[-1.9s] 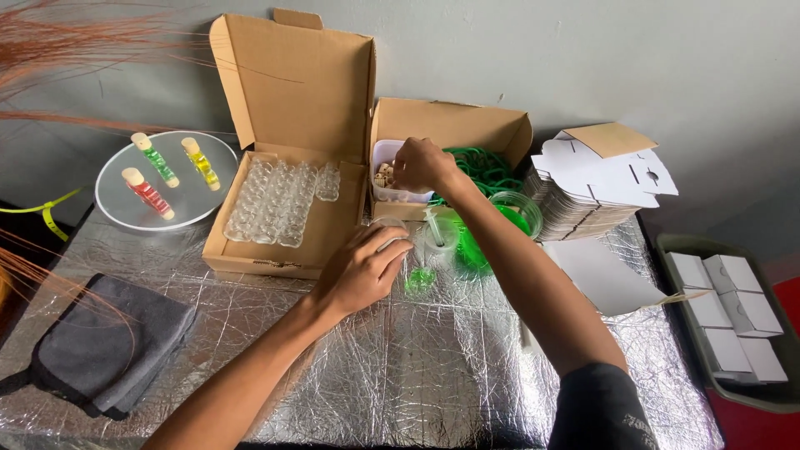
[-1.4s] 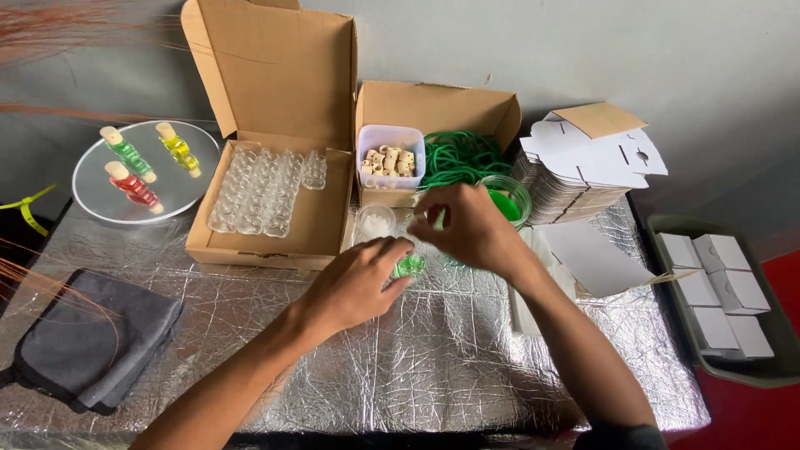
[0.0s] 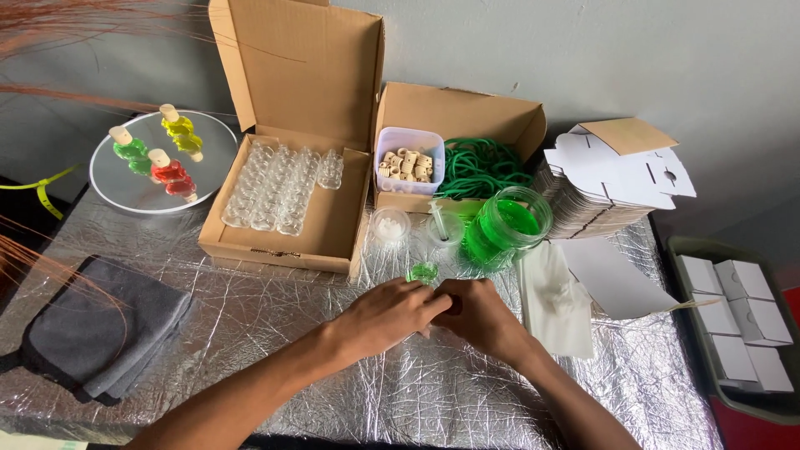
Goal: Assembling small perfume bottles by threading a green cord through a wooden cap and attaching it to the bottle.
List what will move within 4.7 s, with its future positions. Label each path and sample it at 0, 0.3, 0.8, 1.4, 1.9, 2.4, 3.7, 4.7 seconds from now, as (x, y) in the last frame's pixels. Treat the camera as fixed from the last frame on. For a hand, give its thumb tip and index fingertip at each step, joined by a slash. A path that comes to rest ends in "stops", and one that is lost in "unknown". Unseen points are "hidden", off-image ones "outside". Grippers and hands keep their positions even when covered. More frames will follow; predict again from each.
right hand: (432, 319)/(432, 303) (458, 311)/(448, 293) (424, 165)/(422, 166) (415, 166)/(415, 159) (421, 168)/(427, 151) (453, 274)/(448, 268) (472, 177)/(472, 174) (485, 161)/(492, 162)

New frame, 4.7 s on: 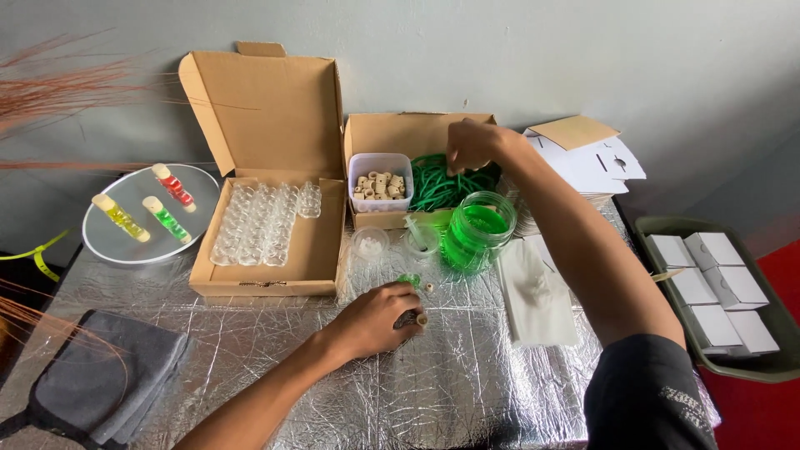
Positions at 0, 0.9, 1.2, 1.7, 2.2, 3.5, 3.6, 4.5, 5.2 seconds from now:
green cord: hidden (460, 125) (437, 279) (464, 381) (442, 402) (450, 395) (451, 393) (461, 395) (461, 403)
left hand: (419, 328)/(418, 316) (406, 285)/(420, 242) (352, 244)/(374, 231) (392, 291)/(408, 284) (436, 326)/(437, 317) (424, 322)/(425, 309) stops
right hand: (449, 170)/(457, 170) (482, 66)/(471, 67) (492, 259)/(474, 254) (484, 294)/(481, 300) (460, 331)/(449, 327) (452, 323)/(439, 308) (469, 319)/(439, 311) (443, 323)/(435, 316) (440, 316)/(431, 308)

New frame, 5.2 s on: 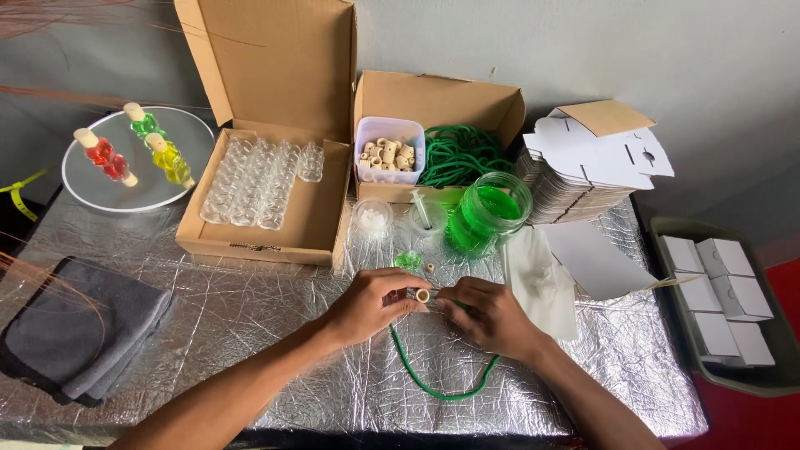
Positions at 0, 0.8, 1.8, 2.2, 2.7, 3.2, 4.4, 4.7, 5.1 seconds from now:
wooden bottle cap: (422, 295) (428, 304) (431, 304) (435, 312) (438, 308) (439, 305) (428, 298) (430, 302) (430, 306)
left hand: (423, 305)/(428, 289) (428, 315)/(433, 297) (431, 314)/(434, 294) (432, 321)/(436, 300) (426, 310)/(431, 304) (423, 313)/(430, 308) (428, 312)/(429, 293) stops
right hand: (440, 303)/(431, 294) (435, 310)/(428, 300) (442, 318)/(441, 299) (432, 318)/(434, 300) (435, 307)/(439, 298) (439, 305)/(442, 297) (445, 310)/(443, 293) (443, 308)/(437, 299) (439, 315)/(435, 310)

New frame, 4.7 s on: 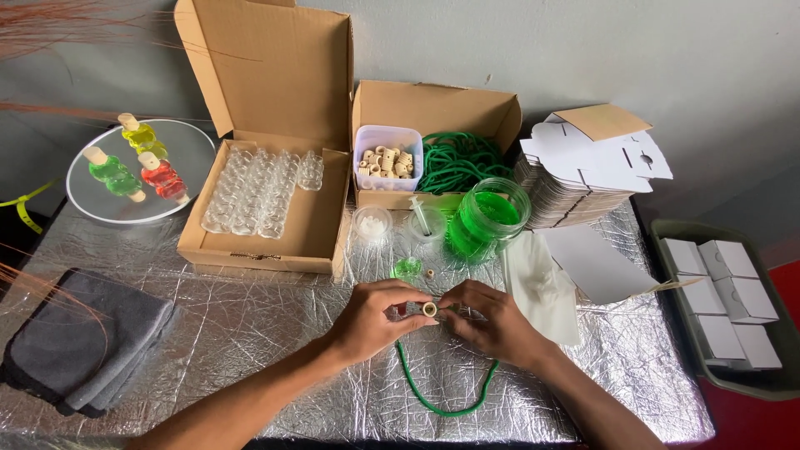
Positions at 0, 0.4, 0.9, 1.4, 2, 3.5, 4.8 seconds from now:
wooden bottle cap: (429, 309) (428, 313) (433, 309) (434, 321) (459, 306) (440, 319) (426, 309)
green cord: (454, 413) (455, 415) (456, 416) (457, 415) (478, 393) (476, 384) (447, 330)
left hand: (427, 319)/(431, 302) (428, 322)/(430, 304) (427, 317)/(428, 298) (418, 309)/(422, 315) (405, 289)/(405, 289) (417, 319)/(425, 319) (431, 327)/(428, 289)
right hand: (442, 315)/(436, 306) (438, 322)/(434, 317) (433, 310)/(432, 303) (435, 324)/(431, 312) (462, 304)/(452, 295) (444, 323)/(437, 316) (445, 328)/(434, 327)

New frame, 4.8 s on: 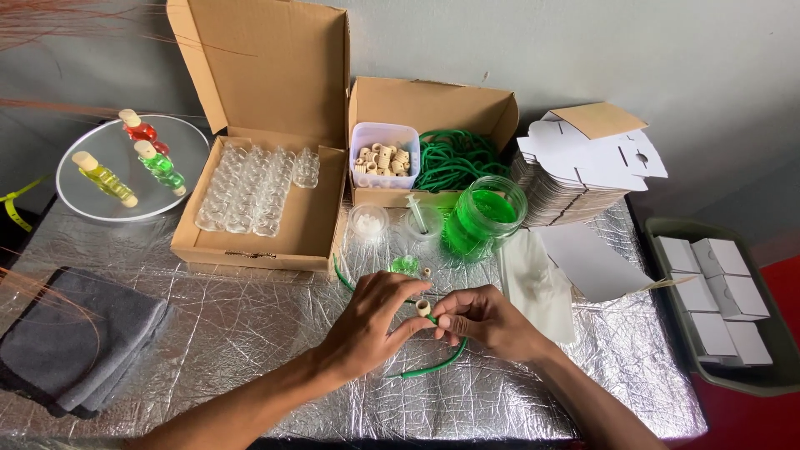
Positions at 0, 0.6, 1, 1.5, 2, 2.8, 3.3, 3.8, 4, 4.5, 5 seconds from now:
wooden bottle cap: (422, 307) (427, 337) (394, 279) (350, 236) (390, 278) (422, 316) (417, 306) (419, 307) (412, 302) (413, 300) (339, 230)
green cord: (444, 328) (440, 347) (422, 302) (400, 272) (420, 304) (452, 345) (430, 341) (435, 345) (411, 342) (425, 327) (394, 260)
left hand: (428, 325)/(425, 287) (427, 354)/(439, 339) (397, 290)/(405, 293) (340, 236)/(360, 228) (385, 277)/(409, 278) (419, 320)/(433, 316) (416, 308)/(428, 301) (416, 310)/(429, 303) (409, 305)/(422, 300) (409, 301)/(421, 293) (340, 233)/(351, 220)
right hand: (442, 326)/(431, 325) (445, 336)/(421, 284) (440, 329)/(436, 346) (454, 312)/(460, 345) (476, 355)/(452, 346) (444, 314)/(444, 330) (435, 327)/(412, 345) (455, 295)/(430, 322) (453, 296)/(424, 321) (443, 320)/(415, 341) (459, 289)/(456, 312)

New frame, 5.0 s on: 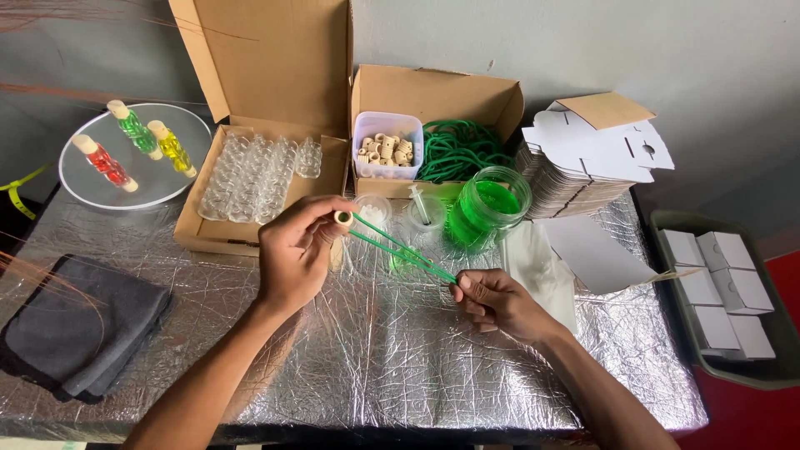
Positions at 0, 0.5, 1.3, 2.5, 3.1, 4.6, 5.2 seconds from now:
wooden bottle cap: (342, 219) (406, 285) (409, 302) hidden hidden (319, 280) (312, 283)
green cord: (398, 250) (428, 324) (440, 335) (434, 304) (423, 298) (337, 296) (328, 295)
small wooden bead: (429, 262) (429, 262) hidden hidden hidden hidden (438, 296)
left hand: (344, 222)/(354, 209) (405, 291)/(416, 283) (410, 311)/(416, 298) (413, 330)/(425, 296) (397, 302)/(389, 300) (418, 312)/(422, 319) (419, 303)/(418, 306)
right hand: (462, 279)/(458, 303) (446, 289)/(442, 305) (443, 283)/(433, 273) (468, 284)/(453, 271) (467, 287)/(453, 279) (437, 314)/(428, 299) (443, 301)/(436, 292)

